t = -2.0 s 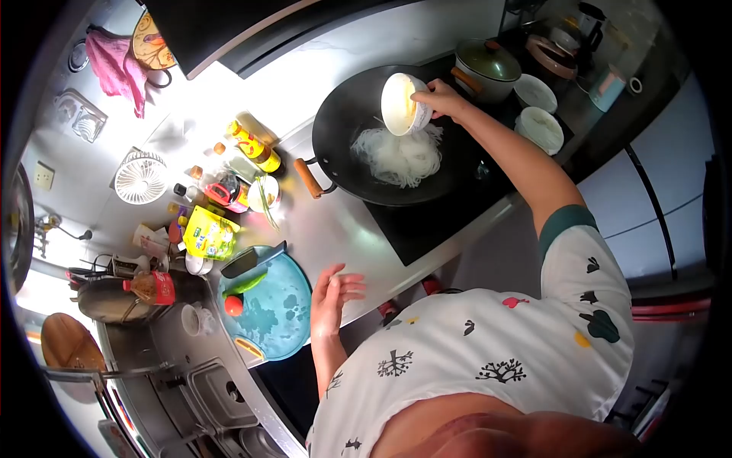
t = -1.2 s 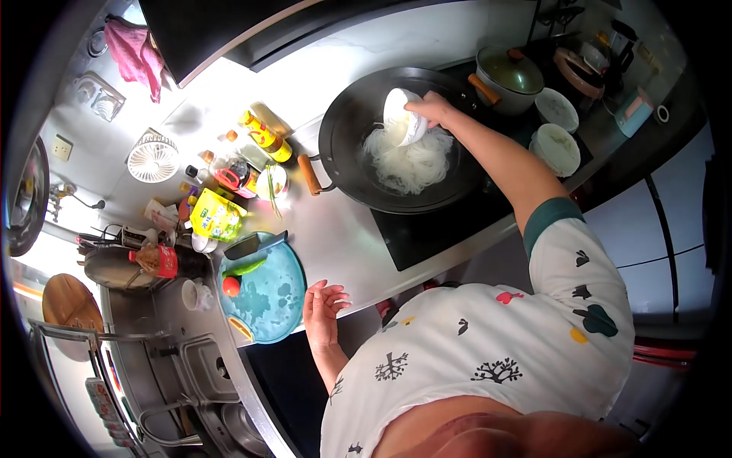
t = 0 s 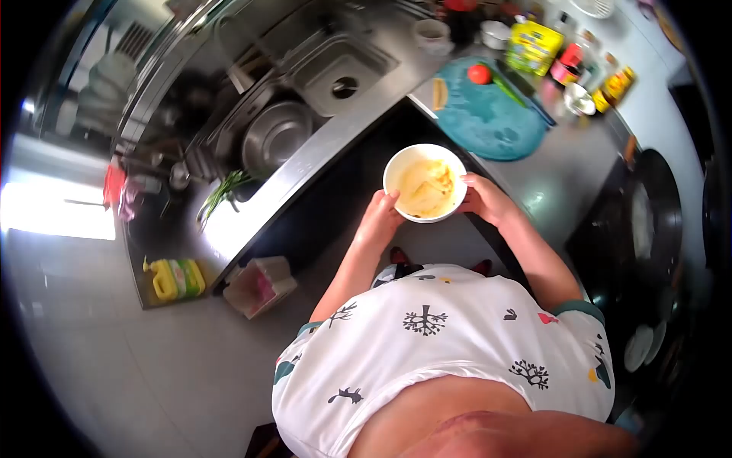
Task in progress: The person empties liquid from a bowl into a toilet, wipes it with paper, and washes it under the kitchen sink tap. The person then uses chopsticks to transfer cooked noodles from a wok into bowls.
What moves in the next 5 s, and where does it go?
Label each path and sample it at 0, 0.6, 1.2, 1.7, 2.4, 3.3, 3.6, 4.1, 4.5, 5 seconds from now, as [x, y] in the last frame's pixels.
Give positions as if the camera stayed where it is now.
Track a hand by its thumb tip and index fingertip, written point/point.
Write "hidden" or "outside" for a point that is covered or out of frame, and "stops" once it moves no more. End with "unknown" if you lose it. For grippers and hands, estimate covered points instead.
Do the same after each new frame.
white bowl: [424, 183] [282, 143] [282, 121] [278, 126] [272, 135] [277, 126] [277, 124] [278, 126] [271, 133] [264, 145]
left hand: [395, 188]/[403, 186] [269, 157]/[271, 161] [267, 132]/[272, 136] [262, 136]/[268, 139] [258, 148]/[261, 150] [261, 137]/[266, 141] [261, 136]/[266, 138] [262, 139]/[266, 140] [255, 143]/[261, 148] [249, 157]/[254, 161]
right hand: [463, 174]/[447, 178] [384, 122]/[380, 127] [360, 81]/[358, 86] [348, 98]/[346, 103] unknown

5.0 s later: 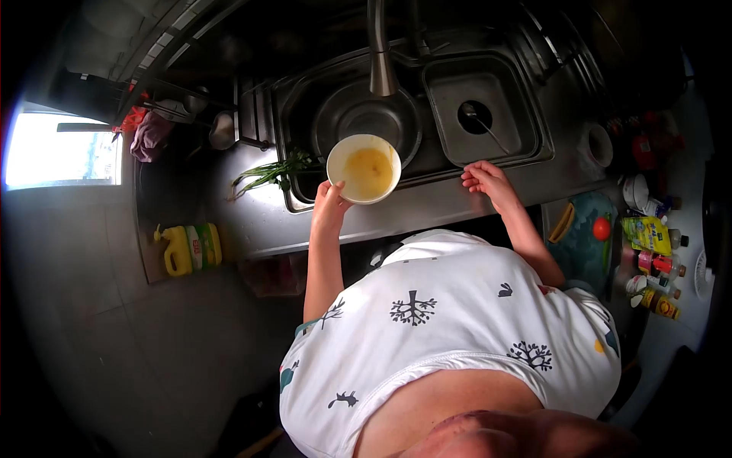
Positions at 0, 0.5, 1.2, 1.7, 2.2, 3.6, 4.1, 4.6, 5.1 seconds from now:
white bowl: [364, 168] [354, 177] [332, 201] [326, 213] [300, 216] [530, 373] [510, 415] [492, 437] outside
left hand: [338, 181]/[340, 178] [330, 194]/[329, 188] [314, 223]/[312, 216] [308, 236]/[305, 229] [285, 239]/[280, 233] [517, 384]/[523, 367] [502, 422]/[507, 410] [486, 442]/[496, 431] outside
right hand: [473, 167]/[467, 170] [444, 168]/[439, 172] [438, 170]/[435, 173] [431, 171]/[426, 174] [400, 175]/[397, 178] [535, 429]/[530, 429] [546, 422]/[550, 421] [513, 443]/[522, 445] outside

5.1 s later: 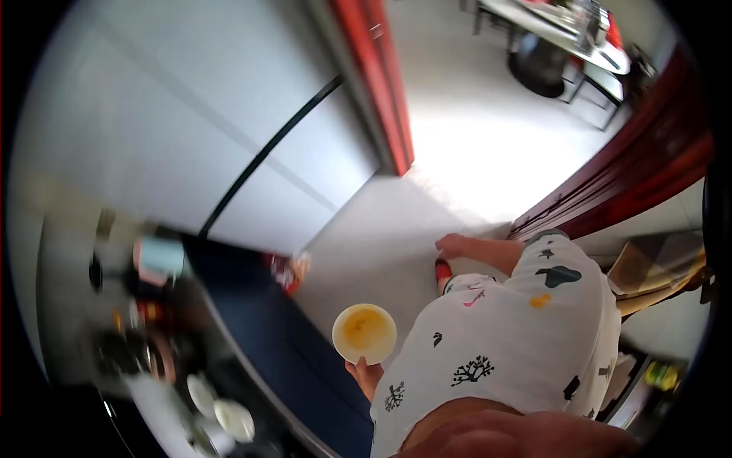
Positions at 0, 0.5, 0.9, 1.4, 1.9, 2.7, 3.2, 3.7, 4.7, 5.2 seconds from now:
white bowl: [364, 334] [433, 108] [448, 41] [422, 8] outside outside outside outside outside outside
left hand: [363, 358]/[350, 349] [416, 111]/[412, 111] [431, 38]/[431, 42] [415, 7]/[415, 9] outside outside outside outside outside outside
right hand: [441, 258]/[440, 253] [476, 137]/[475, 140] [538, 181]/[538, 183] [480, 62]/[481, 64] [468, 42]/[469, 43] [452, 0]/[452, 1] [447, 10]/[446, 10] outside outside [491, 5]/[490, 5]

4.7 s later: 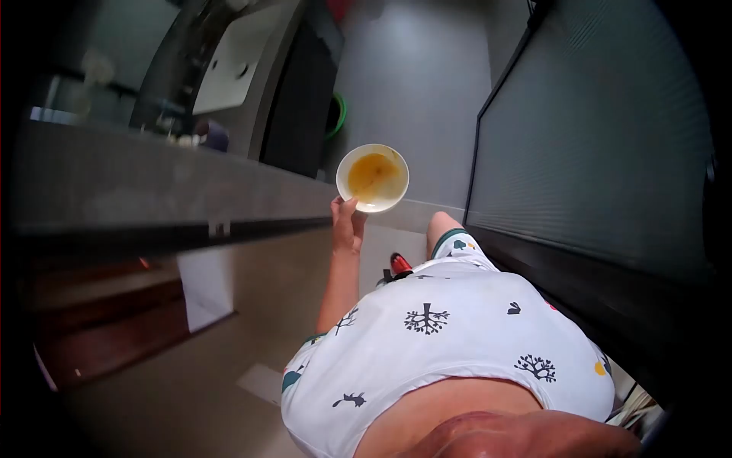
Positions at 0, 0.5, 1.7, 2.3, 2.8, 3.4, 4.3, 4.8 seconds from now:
white bowl: [372, 179] [373, 25] outside outside outside outside outside outside
left hand: [353, 199]/[346, 192] [355, 30]/[358, 28] outside outside outside outside outside outside/[410, 2]
right hand: [514, 243]/[514, 245] [485, 165]/[487, 169] outside outside outside outside outside [330, 27]/[329, 26]

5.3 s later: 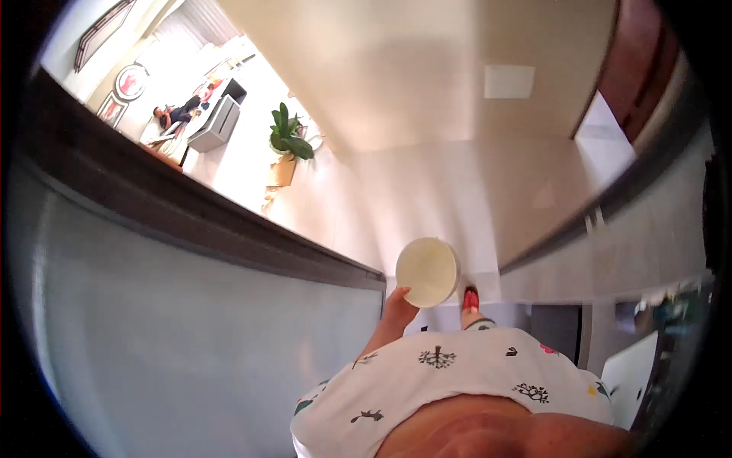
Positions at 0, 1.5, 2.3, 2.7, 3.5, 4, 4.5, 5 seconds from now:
white bowl: [428, 271] [189, 196] [181, 120] [195, 87] [219, 49] [227, 36] stops
left hand: [406, 288]/[418, 272] [192, 197]/[191, 201] [177, 123]/[180, 124] [190, 91]/[192, 91] [215, 51]/[217, 51] [223, 38]/[225, 38] [220, 39]/[221, 41] [225, 33]/[223, 35]
right hand: [515, 340]/[515, 343] [277, 144]/[280, 143] [230, 104]/[231, 105] [245, 87]/[245, 88] [254, 38]/[254, 39] [263, 42]/[263, 43] [245, 25]/[245, 26] [233, 35]/[233, 36]

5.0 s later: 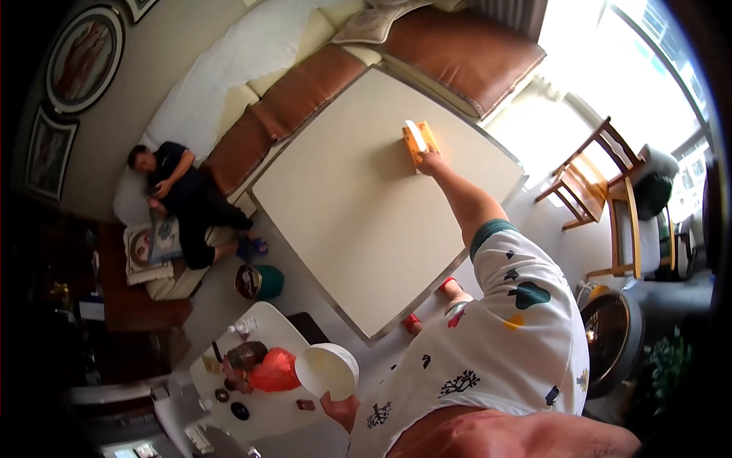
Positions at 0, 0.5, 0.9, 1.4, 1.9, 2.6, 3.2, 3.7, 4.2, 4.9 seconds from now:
white bowl: [327, 371] [349, 371] [365, 424] outside outside outside outside [162, 453] [149, 447] [132, 431]
white paper tissue: [416, 136] [459, 62] [422, 88] outside outside outside outside [153, 452] [149, 447] [133, 433]
left hand: [339, 387]/[326, 379] [349, 392]/[347, 380] [372, 442]/[365, 434] outside outside outside outside [160, 456]/[161, 453] [150, 450]/[149, 450] [133, 434]/[133, 434]
right hand: [417, 163]/[415, 151] [434, 104]/[453, 84] [420, 99]/[426, 96] outside outside outside outside [159, 453]/[160, 453] [152, 446]/[153, 447] [135, 433]/[136, 433]

